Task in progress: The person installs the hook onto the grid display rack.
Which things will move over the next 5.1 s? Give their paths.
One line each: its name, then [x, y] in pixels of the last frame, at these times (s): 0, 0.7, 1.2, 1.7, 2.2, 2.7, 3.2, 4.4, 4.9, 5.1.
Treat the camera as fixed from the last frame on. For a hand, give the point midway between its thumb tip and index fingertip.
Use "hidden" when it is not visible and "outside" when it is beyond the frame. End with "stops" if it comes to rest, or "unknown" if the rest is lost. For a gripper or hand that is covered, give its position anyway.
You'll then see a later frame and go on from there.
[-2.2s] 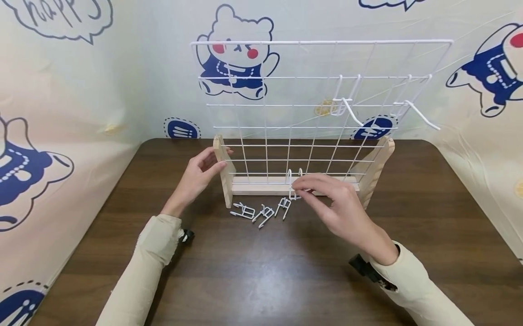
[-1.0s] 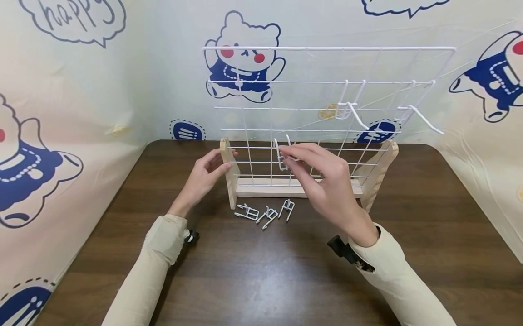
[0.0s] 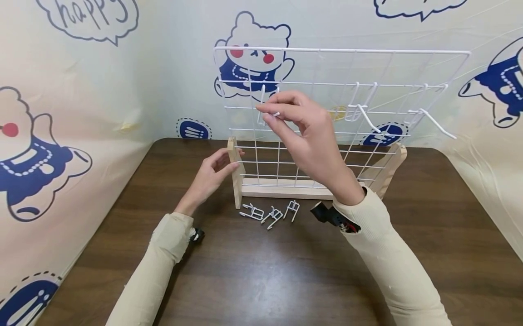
short white wire hook: [266, 108] [265, 91] [263, 98] [271, 96] stops
short white wire hook: [293, 209] [293, 209] [293, 209] [293, 209] [293, 209] [293, 209] [293, 209] [297, 217] [300, 216] [304, 216]
right hand: [254, 114] [250, 94] [244, 109] [262, 120] [275, 154] [286, 179] [292, 191] [290, 214] [295, 215] [297, 216]

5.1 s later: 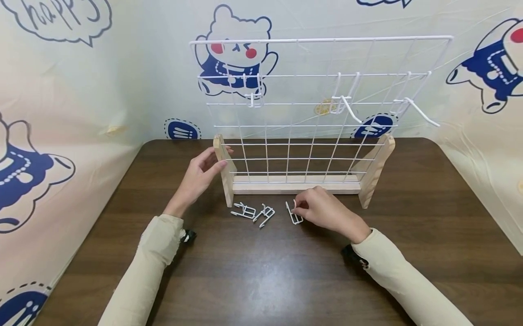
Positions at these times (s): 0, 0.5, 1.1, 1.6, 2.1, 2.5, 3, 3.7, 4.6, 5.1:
short white wire hook: [294, 213] [294, 215] [292, 216] [294, 214] [294, 209] [294, 198] [304, 189] [323, 172] [346, 154] [345, 152]
right hand: [288, 213] [283, 212] [280, 216] [281, 214] [282, 210] [283, 202] [294, 191] [313, 175] [337, 158] [336, 157]

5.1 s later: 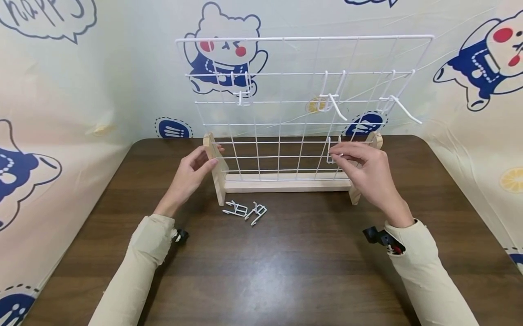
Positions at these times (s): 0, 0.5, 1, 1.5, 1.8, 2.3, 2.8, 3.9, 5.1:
right hand: [325, 155] [324, 162] [328, 158] [333, 157] [324, 165] [293, 179] [252, 185] [242, 212] [246, 206]

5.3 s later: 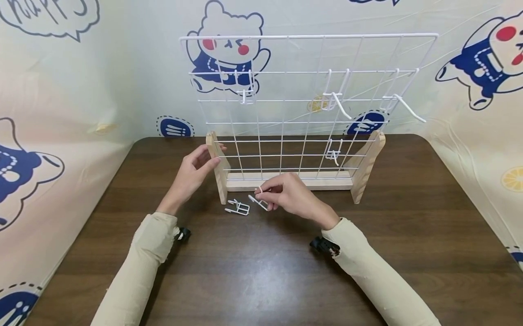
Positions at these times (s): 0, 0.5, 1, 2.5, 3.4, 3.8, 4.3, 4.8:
short white wire hook: [261, 200] [266, 197] [264, 194] [255, 185] [264, 161] [269, 148] [269, 149] [266, 152]
right hand: [249, 199] [251, 194] [251, 188] [250, 178] [259, 161] [262, 149] [261, 151] [257, 163]

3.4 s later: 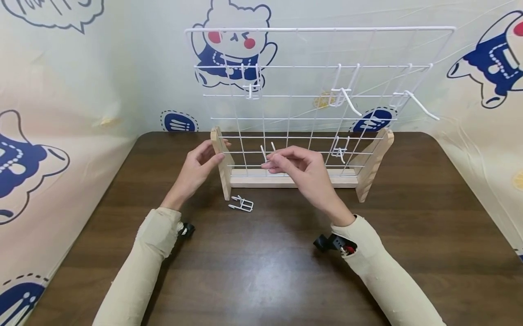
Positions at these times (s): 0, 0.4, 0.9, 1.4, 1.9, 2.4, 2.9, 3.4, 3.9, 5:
short white wire hook: [269, 158] [274, 145] stops
right hand: [264, 158] [267, 146] [266, 148] [262, 160] [262, 161] [258, 164] [243, 179] [230, 194] [226, 199] [236, 210]

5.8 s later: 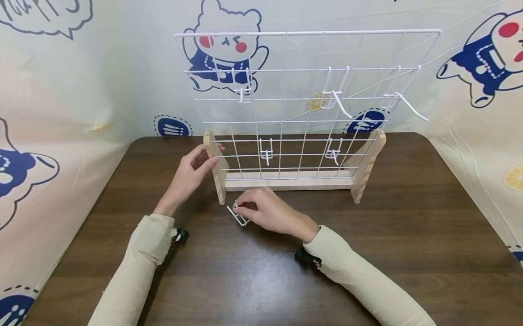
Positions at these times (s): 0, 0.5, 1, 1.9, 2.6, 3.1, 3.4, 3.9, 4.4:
short white wire hook: [239, 215] [233, 210] [242, 203] [262, 163] [287, 134] [296, 129] stops
right hand: [226, 211] [223, 208] [227, 200] [255, 166] [280, 141] [284, 136] [282, 142] [279, 148] [283, 140]

